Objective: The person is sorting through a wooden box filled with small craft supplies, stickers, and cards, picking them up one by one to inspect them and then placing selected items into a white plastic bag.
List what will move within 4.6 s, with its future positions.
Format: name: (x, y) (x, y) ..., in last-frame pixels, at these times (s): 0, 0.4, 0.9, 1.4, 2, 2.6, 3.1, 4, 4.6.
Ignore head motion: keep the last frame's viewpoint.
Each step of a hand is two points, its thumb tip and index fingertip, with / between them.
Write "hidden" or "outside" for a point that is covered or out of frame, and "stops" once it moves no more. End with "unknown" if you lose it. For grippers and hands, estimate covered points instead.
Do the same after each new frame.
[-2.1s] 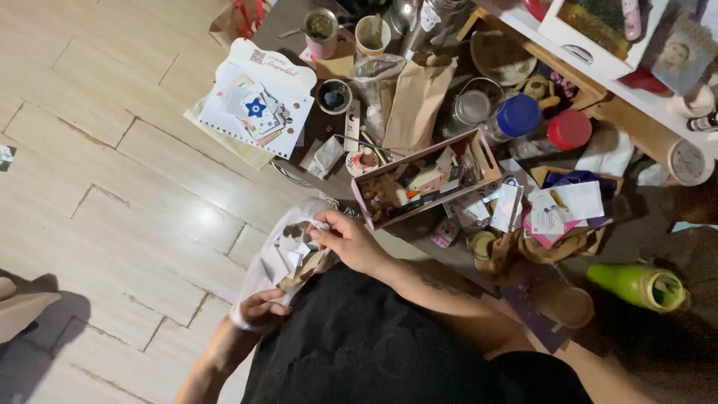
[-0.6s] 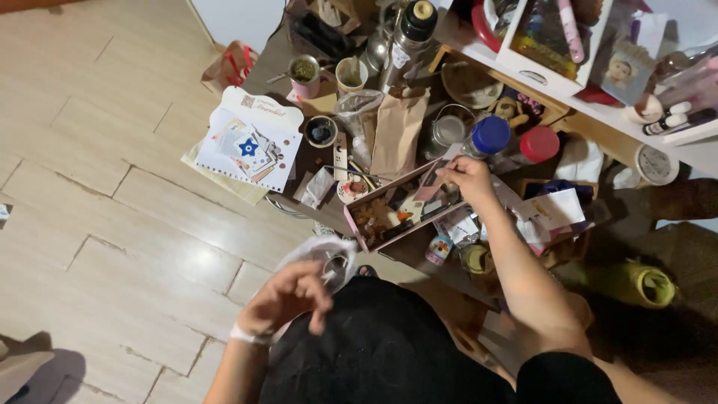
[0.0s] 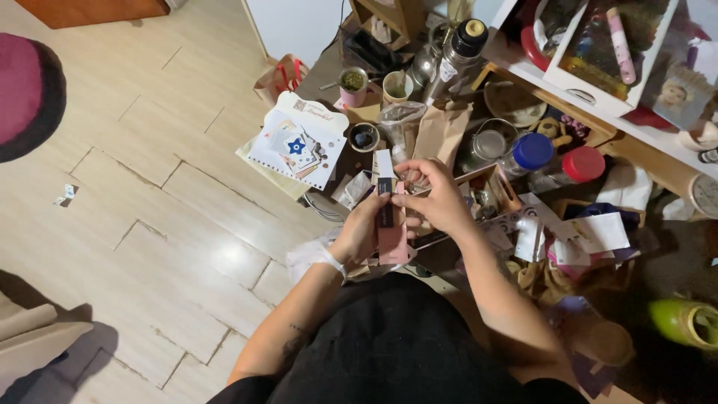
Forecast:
white plastic bag: (312, 258) (308, 262) (299, 259) (300, 259) (298, 258) (280, 265) (264, 287) (309, 234) (363, 260)
long pink printed card: (390, 233) (381, 233) (361, 231) (350, 213) (357, 208) (329, 199) (295, 220) (319, 219) (333, 219)
small black label: (385, 210) (379, 210) (364, 200) (371, 193) (391, 203) hidden hidden hidden hidden
small black label with white back: (385, 165) (404, 155) (396, 180) (383, 170) (406, 179) hidden hidden hidden hidden
left hand: (394, 193)/(406, 197) (390, 201)/(404, 198) (367, 194)/(376, 191) (375, 189)/(373, 195) (335, 175)/(368, 175) (317, 179)/(334, 164) (283, 204)/(299, 187) (245, 199)/(257, 179) (334, 217)/(347, 211)
right hand: (394, 204)/(399, 170) (400, 152)/(406, 152) (390, 197)/(404, 164) (369, 180)/(380, 175) (391, 188)/(400, 182) (335, 245)/(333, 229) (336, 236)/(326, 226) (313, 264)/(321, 269) (404, 226)/(405, 220)

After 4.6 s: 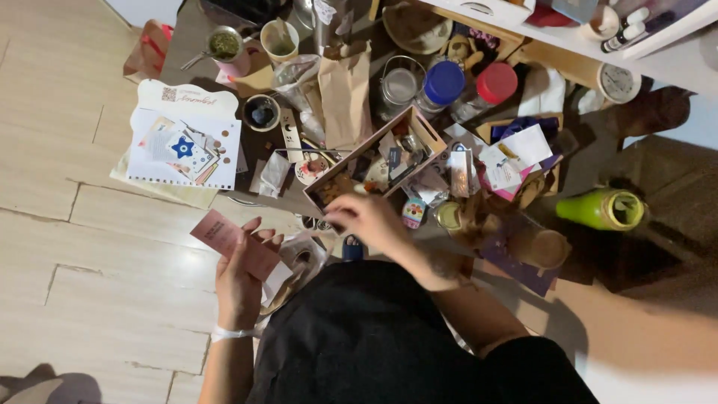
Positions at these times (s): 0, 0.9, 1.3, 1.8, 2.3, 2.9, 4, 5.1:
white plastic bag: (292, 269) (232, 298) (276, 278) (265, 267) (236, 266) (197, 314) (161, 394) (261, 279)
long pink printed card: (236, 245) (248, 258) (265, 207) (256, 189) (229, 194) (224, 246) (175, 268) (201, 134)
white square card with gold circle: hidden (397, 137) (351, 155) (288, 175) (265, 179) (186, 135) stops
white paper strip: hidden (390, 167) (345, 192) (314, 189) (264, 186) (238, 147) hidden hidden
left hand: (242, 235)/(257, 220) (249, 251)/(264, 242) (285, 216)/(281, 214) (265, 197)/(264, 205) (219, 194)/(219, 191) (201, 255)/(201, 256) (120, 310)/(131, 287) (237, 310)/(239, 298)
right hand: (325, 219)/(326, 211) (395, 147)/(398, 136) (343, 172)/(349, 158) (301, 169)/(298, 160) (238, 180)/(240, 174) (215, 127)/(217, 117) (202, 332)/(202, 341) (353, 145)/(352, 139)

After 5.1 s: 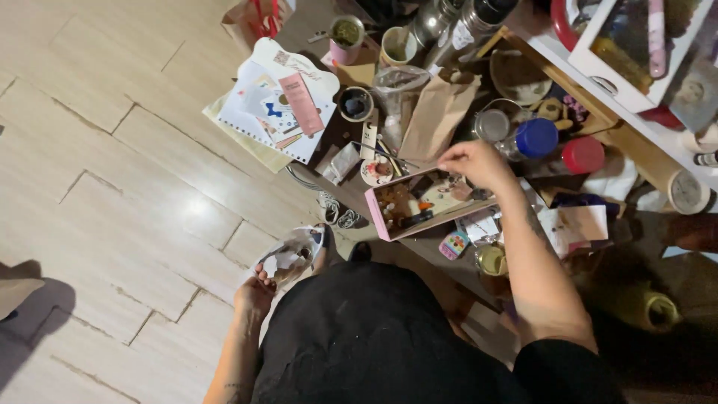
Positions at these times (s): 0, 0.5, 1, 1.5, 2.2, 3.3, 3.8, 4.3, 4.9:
white plastic bag: (287, 256) (301, 249) (296, 266) (294, 272) (319, 255) (297, 239) (298, 253) (302, 259) (289, 261)
small clear plastic wrapper: hidden hidden hidden (419, 204) (293, 269) hidden hidden hidden hidden
long dark strip: (416, 219) (416, 219) (416, 219) (416, 219) (416, 219) (413, 222) (424, 202) (274, 268) (252, 266)
left hand: (256, 277)/(261, 266) (260, 271)/(269, 261) (262, 276)/(268, 264) (293, 305)/(266, 259) (318, 304)/(269, 241) (291, 292)/(248, 244) (303, 309)/(252, 251) (294, 312)/(247, 254) (284, 310)/(238, 255)
right hand: (440, 167)/(438, 160) (414, 186)/(421, 182) (417, 187)/(421, 186) (423, 198)/(424, 187) (306, 270)/(297, 258) (426, 217)/(418, 212) (423, 208)/(422, 201) (353, 237)/(355, 217) (461, 196)/(459, 175)

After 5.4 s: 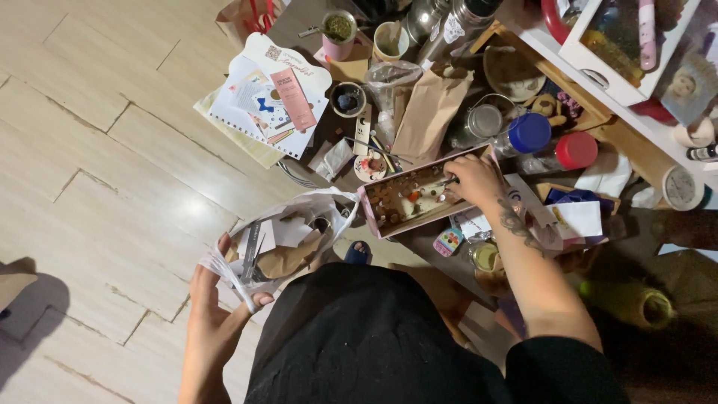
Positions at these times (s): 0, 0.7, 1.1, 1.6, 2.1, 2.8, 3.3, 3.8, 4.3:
white plastic bag: (280, 242) (278, 239) (259, 240) (252, 238) (271, 242) (281, 253) (300, 249) (292, 253) (319, 237)
long dark strip: (250, 249) (241, 246) (222, 242) (217, 242) (242, 245) (265, 245) (271, 252) (259, 264) hidden
gray-blue cards: (452, 177) (454, 159) (375, 140) stops
left hand: (271, 297)/(225, 240) (264, 289)/(219, 231) (252, 292)/(204, 240) (246, 291)/(199, 242) (262, 294)/(218, 241) (283, 305)/(239, 241) (289, 300)/(250, 236) (284, 303)/(246, 243) (274, 257)/(300, 227)
right hand: (451, 186)/(448, 177) (456, 162)/(450, 154) (378, 148)/(378, 133) (425, 203)/(421, 201) (414, 193)/(419, 197) (294, 250)/(283, 230) (481, 175)/(485, 161) (480, 178)/(472, 184) (480, 169)/(485, 170)

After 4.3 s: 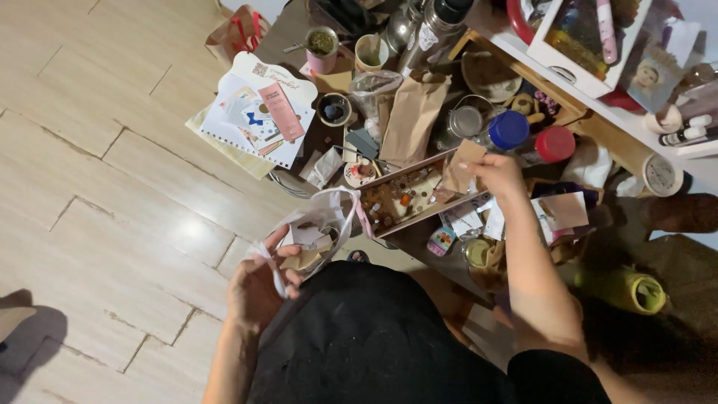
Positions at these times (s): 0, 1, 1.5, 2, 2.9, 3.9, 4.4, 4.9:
white plastic bag: (309, 238) (273, 241) (272, 243) (269, 240) (267, 238) (256, 235) (275, 231) (332, 223)
brown kraft tag: (463, 164) (362, 214) (367, 209) (361, 209) (361, 208) (388, 215) (374, 205) (499, 156)
brown kraft tag with print: (457, 176) (362, 234) (354, 224) (347, 224) (347, 223) (337, 219) (366, 214) (490, 160)
left hand: (265, 259)/(290, 231) (357, 219)/(350, 199) (345, 210)/(342, 191) (340, 207)/(338, 193) (342, 208)/(338, 198) (334, 204)/(328, 191) (330, 196)/(329, 188) (309, 195)/(318, 196)
right hand: (460, 165)/(465, 166) (365, 211)/(378, 213) (366, 211)/(379, 205) (364, 212)/(374, 198) (368, 209)/(368, 213) (382, 211)/(397, 216) (366, 213)/(379, 197) (490, 170)/(490, 172)

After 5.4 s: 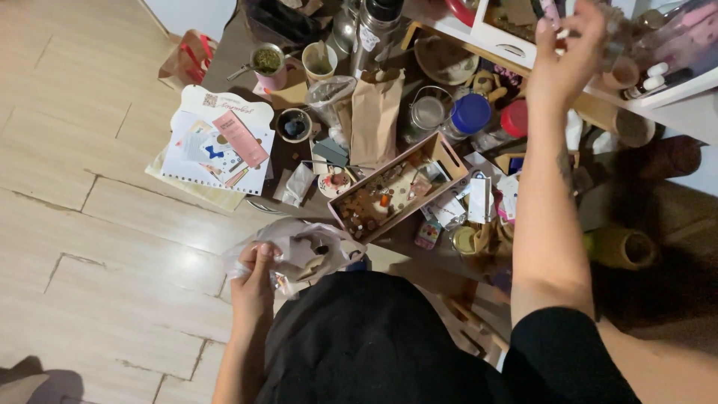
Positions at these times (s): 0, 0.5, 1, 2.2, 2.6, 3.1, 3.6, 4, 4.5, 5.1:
white plastic bag: (296, 254) (283, 254) (268, 267) (282, 261) (277, 262) (275, 268) (244, 271) (240, 257) (274, 252) (246, 260)
brown kraft tag: (481, 87) (503, 12) stops
brown kraft tag with print: (474, 92) (499, 16) stops
clear plastic sleeve: hidden hidden (349, 224) (306, 243) (311, 244) (306, 251) (267, 255) (246, 282) (246, 301) hidden
black butterfly sticker with white back: hidden hidden hidden (425, 168) (389, 189) (342, 162) (224, 144) stops
left hand: (265, 244)/(276, 255) (265, 260)/(268, 267) (288, 243)/(300, 228) (286, 254)/(289, 242) (295, 251)/(297, 238) (282, 258)/(286, 244) (251, 262)/(256, 253) (223, 292)/(216, 272) (228, 308)/(223, 278) (213, 305)/(212, 282)
right hand: (548, 23)/(577, 5) (430, 170)/(431, 175) (375, 224)/(360, 203) (428, 166)/(428, 156) (393, 200)/(391, 211) (352, 179)/(347, 173) (230, 196)/(229, 194) (274, 277)/(257, 277) (231, 305)/(216, 286) (404, 178)/(418, 179)

